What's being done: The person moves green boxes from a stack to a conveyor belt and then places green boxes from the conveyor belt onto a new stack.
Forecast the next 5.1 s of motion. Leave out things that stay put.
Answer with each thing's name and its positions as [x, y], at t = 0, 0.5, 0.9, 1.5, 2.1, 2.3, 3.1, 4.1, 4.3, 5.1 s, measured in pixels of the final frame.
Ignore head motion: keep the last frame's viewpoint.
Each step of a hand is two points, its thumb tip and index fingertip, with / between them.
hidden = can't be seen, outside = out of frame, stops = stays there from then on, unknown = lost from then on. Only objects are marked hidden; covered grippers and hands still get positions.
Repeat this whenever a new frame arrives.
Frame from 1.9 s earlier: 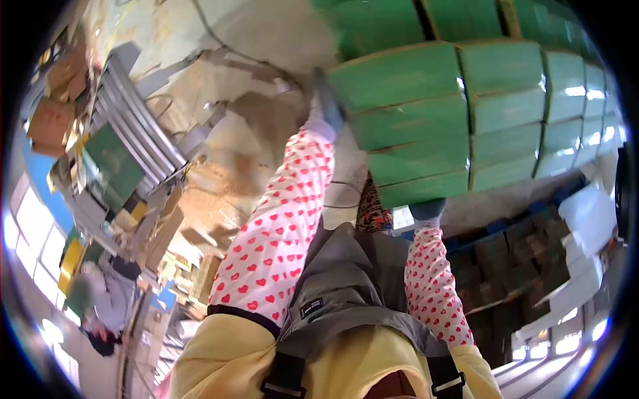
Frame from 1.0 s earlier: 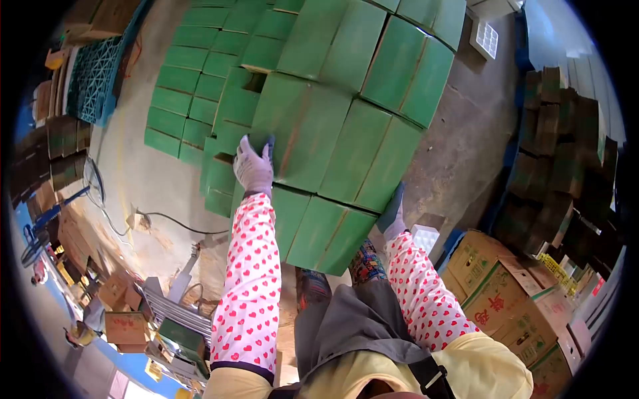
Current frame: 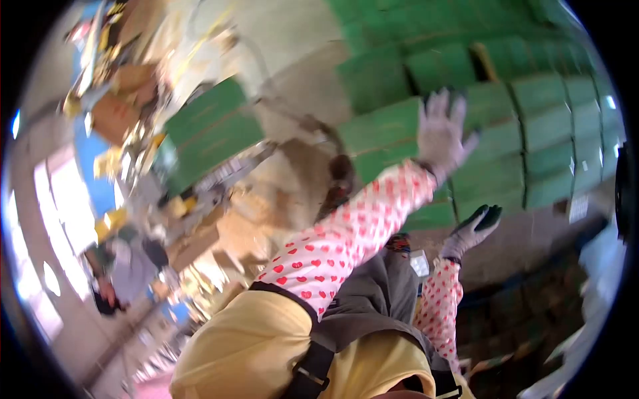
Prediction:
green carton: [210, 135] [178, 166] [183, 174] [269, 150] [524, 191] [595, 179] [613, 147] hidden hidden hidden
green carton: hidden hidden [150, 185] [178, 150] [394, 108] [566, 152] [603, 152] [594, 142] [602, 156] [602, 156]
left hand: [473, 135]/[457, 95] [177, 186]/[194, 179] [195, 196]/[207, 188] [178, 165]/[189, 157] [342, 144]/[356, 137] [526, 150]/[523, 148] [589, 149]/[582, 142] [581, 142]/[569, 133] [583, 157]/[575, 149] [193, 198]/[200, 194]
right hand: [486, 212]/[498, 208] [241, 157]/[250, 140] [219, 171]/[227, 150] [321, 177]/[313, 177] [523, 231]/[513, 215] [586, 211]/[583, 200] [616, 152]/[608, 150] [605, 167]/[596, 157] [595, 176]/[587, 165] [220, 127]/[232, 113]

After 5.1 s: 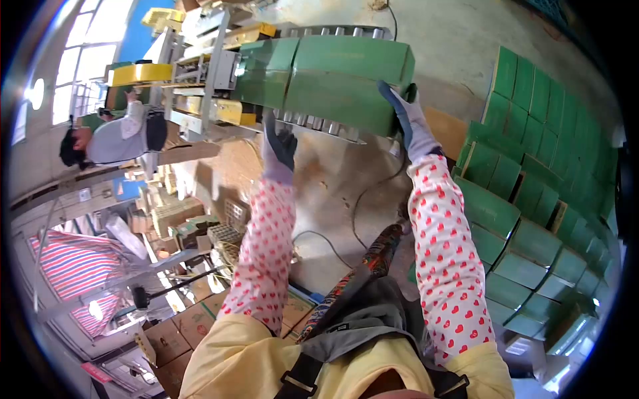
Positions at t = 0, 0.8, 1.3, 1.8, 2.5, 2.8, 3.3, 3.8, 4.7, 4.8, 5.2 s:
green carton: [349, 83] [539, 319] [554, 323] stops
green carton: [266, 73] [502, 232] [537, 310] [539, 315] stops
green carton: hidden hidden [284, 77] [284, 77] [284, 77] [284, 77] [340, 77] [505, 296] [508, 303] stops
green carton: hidden hidden hidden hidden hidden hidden [258, 63] [425, 194] [453, 277] [452, 274] [453, 263]
left hand: [269, 119]/[277, 119] [448, 256]/[453, 245] [509, 327]/[515, 311] [523, 319]/[529, 298] [526, 300]/[520, 276] [338, 159]/[338, 155] [252, 81]/[268, 78] [354, 192]/[363, 184] [431, 284]/[427, 259] [422, 268]/[416, 246] [433, 273]/[429, 255]
right hand: [385, 85]/[395, 80] [519, 353]/[522, 342] [534, 350]/[537, 343] [540, 350]/[540, 337] [540, 352]/[538, 353] [504, 248]/[521, 239] [367, 90]/[381, 88] [481, 336]/[481, 323] [459, 315]/[466, 305] [453, 308]/[476, 299] [463, 290]/[472, 282]

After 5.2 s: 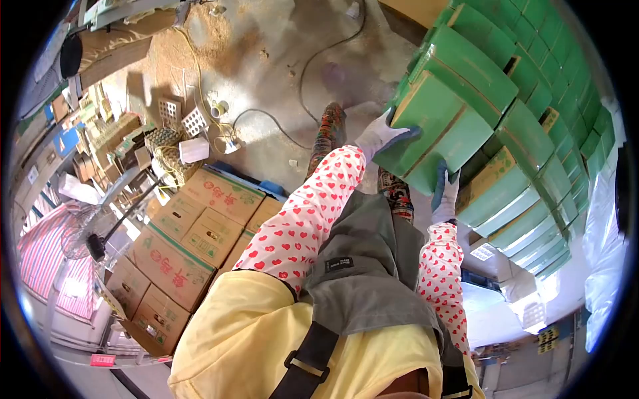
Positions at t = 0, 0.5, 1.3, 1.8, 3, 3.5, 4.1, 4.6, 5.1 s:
green carton: [434, 130] [442, 138] [417, 155] stops
green carton: hidden hidden hidden outside [476, 0] hidden hidden hidden hidden
green carton: hidden hidden hidden outside [177, 8] outside outside outside hidden
left hand: [413, 133]/[405, 112] [407, 129]/[387, 101] outside outside [134, 34]/[159, 21] [158, 14]/[176, 3] [170, 25]/[182, 18] outside unknown

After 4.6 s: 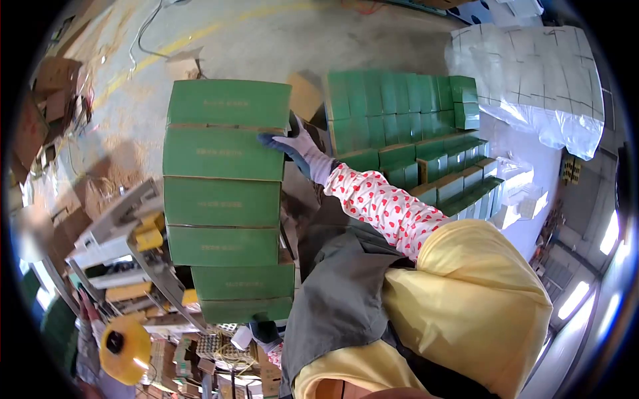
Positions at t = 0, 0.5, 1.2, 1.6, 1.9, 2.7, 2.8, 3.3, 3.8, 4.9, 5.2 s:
green carton: [228, 130] outside [482, 54] [489, 110] [474, 121] [453, 118] [451, 116] [455, 119] [455, 119] hidden hidden
green carton: [243, 292] [237, 82] outside [495, 23] [478, 50] [453, 61] [453, 60] [456, 49] [442, 56] [447, 88] [437, 86]
green carton: [223, 219] outside outside [485, 64] [471, 86] [446, 87] stops
green carton: hidden hidden hidden hidden hidden hidden hidden [267, 263] [267, 263] [438, 125] [431, 119]
left hand: [254, 317]/[254, 309] [197, 118]/[197, 110] outside [471, 2]/[469, 7] [461, 33]/[458, 36] [440, 45]/[439, 47] [440, 45]/[438, 45] [451, 25]/[442, 27] [442, 29]/[430, 34] [432, 73]/[432, 74] [427, 77]/[422, 76]
right hand: [274, 137]/[280, 109] outside [487, 60]/[483, 67] [488, 111]/[484, 113] [473, 122]/[468, 123] [451, 118]/[447, 120] [451, 117]/[444, 120] [412, 81]/[401, 83] [270, 222]/[260, 206] [446, 135]/[443, 142] [433, 123]/[440, 137]

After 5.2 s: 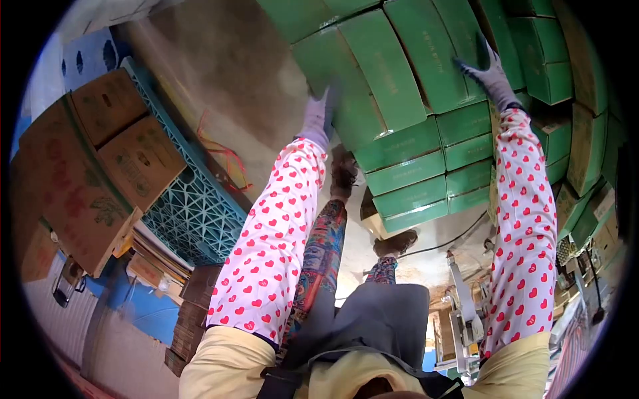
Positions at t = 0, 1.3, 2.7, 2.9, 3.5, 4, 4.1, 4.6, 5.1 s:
green carton: [359, 78] hidden [355, 92] stops
green carton: [439, 52] hidden [420, 47] stops
green carton with brown side: [372, 215] [401, 227] [388, 202] [380, 166] [377, 164] [357, 149] stops
green carton: hidden hidden [507, 286] [477, 176] [441, 139] [429, 125] stops
green carton: hidden hidden hidden hidden hidden [517, 332] [517, 332] [504, 341] [391, 279]
green carton: hidden hidden hidden hidden hidden hidden hidden [502, 343] [474, 332]
left hand: [330, 87]/[325, 80] [382, 218]/[376, 223] [379, 261]/[381, 246] [369, 213]/[372, 202] [362, 185]/[357, 179] [505, 289]/[505, 266] [520, 303]/[523, 282] [498, 337]/[506, 316] [367, 302]/[377, 290]
right hand: [458, 63]/[483, 35] [423, 243]/[424, 241] [495, 319]/[497, 307] [507, 215]/[510, 189] [471, 152]/[490, 136] [440, 320]/[445, 312] [450, 344]/[452, 337] [494, 350]/[493, 338] [475, 348]/[489, 333]

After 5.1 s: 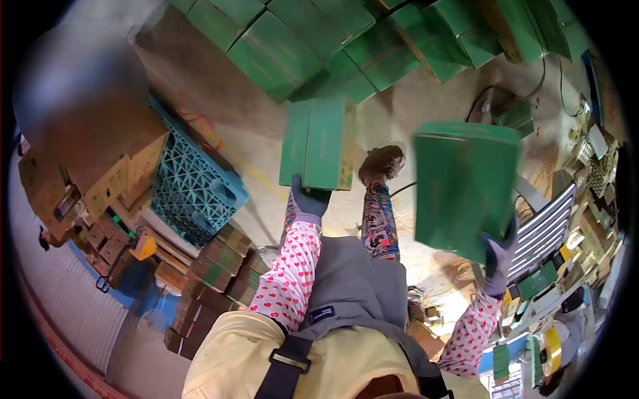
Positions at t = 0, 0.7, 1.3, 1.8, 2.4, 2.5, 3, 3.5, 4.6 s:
green carton: [318, 143] [328, 113] [328, 111] [325, 105] [338, 100] stops
green carton: [465, 190] [378, 72] [381, 76] [375, 72] stops
green carton: [537, 280] [537, 280] [537, 280] [537, 280] [537, 280] [537, 280] [537, 280] [540, 195] [143, 87]
green carton: hidden hidden hidden hidden hidden hidden [545, 250] [542, 248] [176, 2]
left hand: [296, 176]/[311, 165] [323, 145]/[340, 137] [324, 143]/[338, 136] [323, 140]/[337, 132] [323, 143]/[328, 150] [322, 141]/[326, 149] [528, 161]/[523, 142] [546, 176]/[537, 147] [107, 115]/[118, 99]
right hand: [490, 236]/[507, 208] [415, 73]/[428, 65] [411, 95]/[405, 90] [406, 90]/[400, 85] [413, 97]/[399, 99] [413, 102]/[399, 103] [462, 257]/[459, 243] [521, 259]/[520, 247] [189, 40]/[202, 31]

